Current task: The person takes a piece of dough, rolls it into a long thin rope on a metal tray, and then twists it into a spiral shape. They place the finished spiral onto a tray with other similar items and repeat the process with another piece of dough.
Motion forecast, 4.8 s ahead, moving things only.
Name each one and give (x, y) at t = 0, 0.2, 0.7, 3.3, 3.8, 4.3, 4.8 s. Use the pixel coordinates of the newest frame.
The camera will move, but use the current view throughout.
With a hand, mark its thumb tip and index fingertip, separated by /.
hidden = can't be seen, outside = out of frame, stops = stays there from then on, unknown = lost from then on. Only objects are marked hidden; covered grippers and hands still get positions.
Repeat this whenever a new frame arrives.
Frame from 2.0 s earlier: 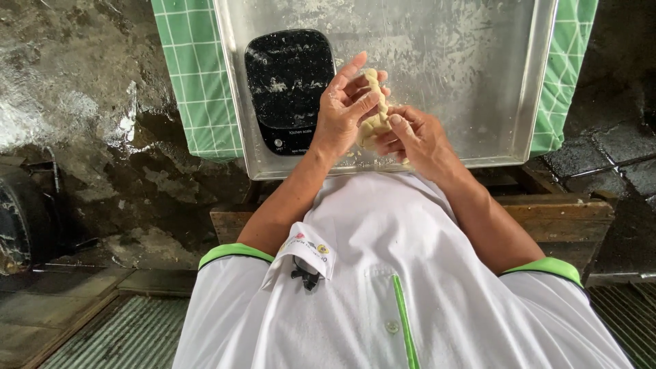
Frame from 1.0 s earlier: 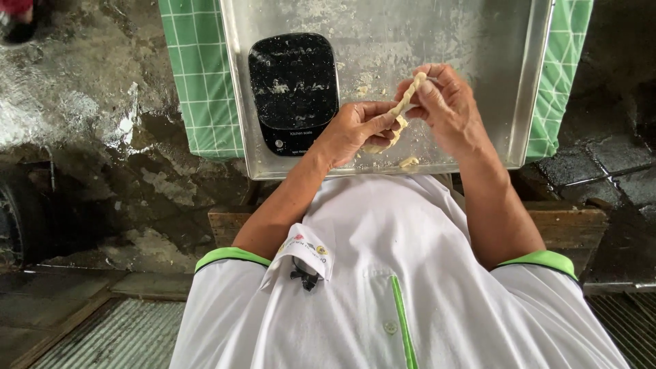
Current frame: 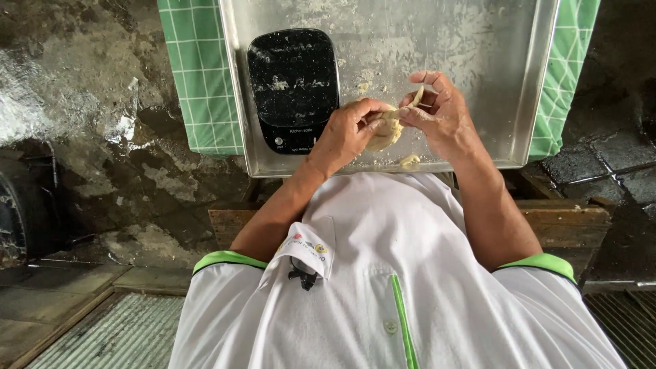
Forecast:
twisted dough strand: (407, 107) (407, 107) (408, 106) outside outside stops
left hand: (384, 120)/(390, 107) (386, 122)/(386, 112) (384, 123)/(381, 110) outside (335, 30)/(339, 15) (299, 70)/(303, 54) (298, 74)/(304, 60)

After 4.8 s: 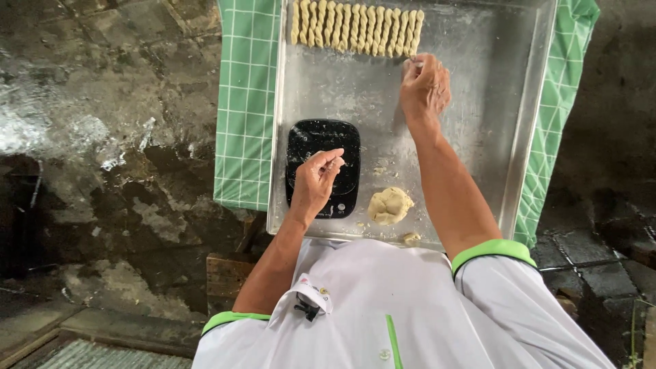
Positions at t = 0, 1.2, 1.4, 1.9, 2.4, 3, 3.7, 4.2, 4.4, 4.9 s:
small dough portion: hidden hidden hidden hidden hidden (429, 178) (406, 199) (376, 181) (365, 181) (404, 197)
tiny dough scrap: (411, 238) (411, 238) (411, 238) (411, 238) (411, 238) (411, 238) (411, 238) (411, 238) (412, 237) (414, 204)
left hand: (339, 161)/(343, 150) (395, 218)/(399, 193) (393, 219)/(399, 195) (393, 215)/(399, 193) (394, 215)/(399, 193) (406, 204)/(410, 177) (407, 209)/(409, 194) (374, 171)/(377, 178) (362, 171)/(367, 172) (404, 193)/(404, 187)
right hand: (416, 66)/(417, 63) (411, 175)/(403, 174) (409, 199)/(406, 193) (405, 209)/(407, 198) (407, 211)/(406, 202) (424, 179)/(426, 170) (404, 201)/(412, 190) (422, 200)/(422, 199) (427, 234)/(416, 230) (416, 207)/(420, 196)

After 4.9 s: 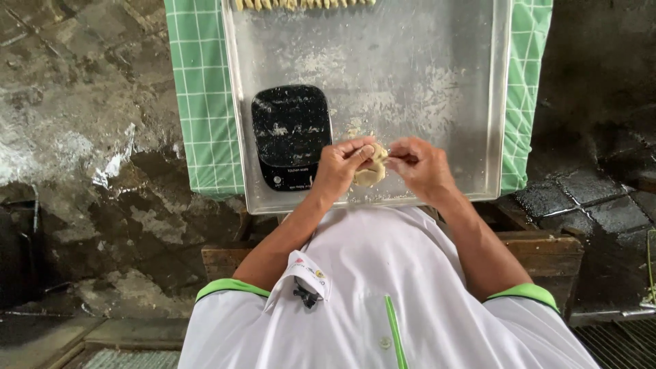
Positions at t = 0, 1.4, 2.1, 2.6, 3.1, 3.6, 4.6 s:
left hand: (372, 147)/(372, 141) (382, 151)/(381, 141) (378, 154)/(379, 170) (369, 147)/(366, 141) (372, 146)/(372, 144) (379, 148)/(379, 141) (377, 147)/(378, 143)
right hand: (390, 162)/(392, 149) (390, 142)/(389, 142) (375, 173)/(386, 143) (373, 154)/(379, 135) (375, 152)/(378, 136) (383, 146)/(380, 147) (374, 163)/(383, 145)

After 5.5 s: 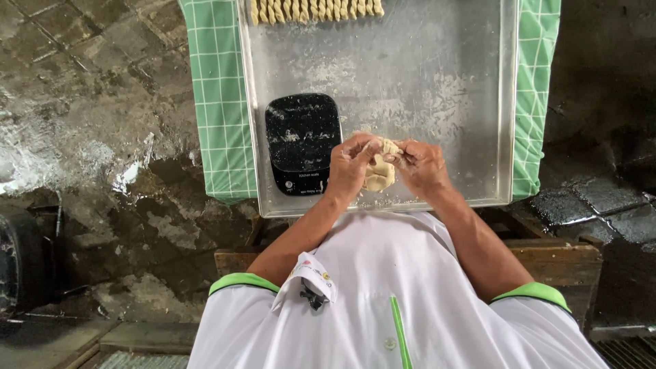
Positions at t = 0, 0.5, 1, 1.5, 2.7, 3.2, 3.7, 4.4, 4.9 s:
left hand: (381, 144)/(382, 139) (383, 143)/(386, 141) (391, 148)/(391, 138) (385, 146)/(386, 137) (381, 143)/(383, 142) (393, 150)/(394, 151) (388, 152)/(388, 148) (389, 145)/(389, 156) (387, 142)/(390, 136)
right hand: (386, 153)/(391, 147) (393, 144)/(395, 135) (392, 151)/(395, 148) (392, 147)/(392, 138) (386, 153)/(388, 142) (394, 145)/(401, 139) (390, 156)/(395, 157) (387, 159)/(395, 132) (400, 143)/(398, 133)

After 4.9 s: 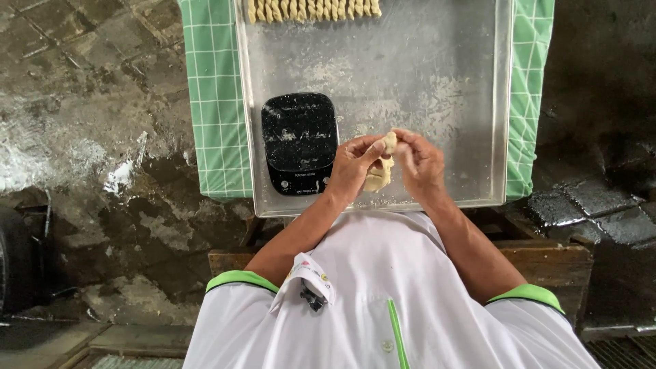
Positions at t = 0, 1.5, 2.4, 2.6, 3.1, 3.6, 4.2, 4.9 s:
small dough portion: (388, 144) (393, 147) (394, 148) (390, 148) (394, 149) (389, 153) (392, 160) (392, 151)
left hand: (384, 142)/(386, 136) (389, 147)/(391, 156) (389, 148)/(387, 142) (390, 151)/(384, 143) (389, 153)/(391, 141) (387, 155)/(388, 148) (391, 159)/(394, 149) (389, 159)/(390, 142)
right hand: (396, 144)/(395, 134) (389, 156)/(394, 150) (402, 148)/(399, 145) (401, 151)/(398, 140) (400, 147)/(402, 143) (395, 150)/(390, 160) (400, 157)/(402, 137) (399, 150)/(402, 138)

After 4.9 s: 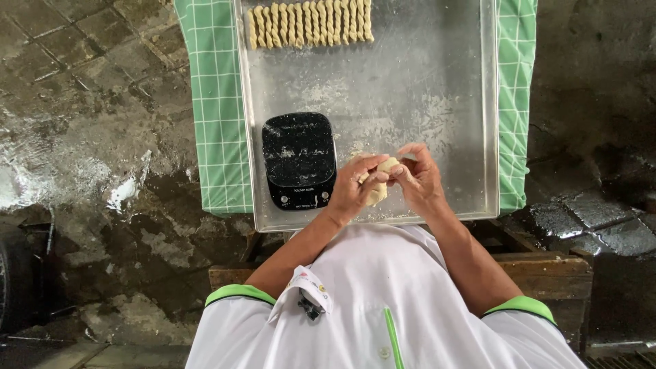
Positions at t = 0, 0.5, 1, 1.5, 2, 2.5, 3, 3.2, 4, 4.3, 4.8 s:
left hand: (385, 174)/(385, 158) (390, 185)/(390, 167) (383, 173)/(386, 154) (264, 128)/(245, 111) (258, 123)/(241, 117) (262, 127)/(246, 120) (255, 129)/(247, 121) (251, 128)/(251, 121) (254, 126)/(248, 118) stops
right hand: (395, 166)/(397, 154) (391, 177)/(395, 161) (390, 168)/(395, 156) (394, 118)/(402, 90) (395, 162)/(407, 131) (395, 85)/(409, 51) (399, 91)/(406, 61) (387, 100)/(402, 69) (385, 143)/(393, 111) (395, 102)/(402, 70) (388, 140)/(396, 109)

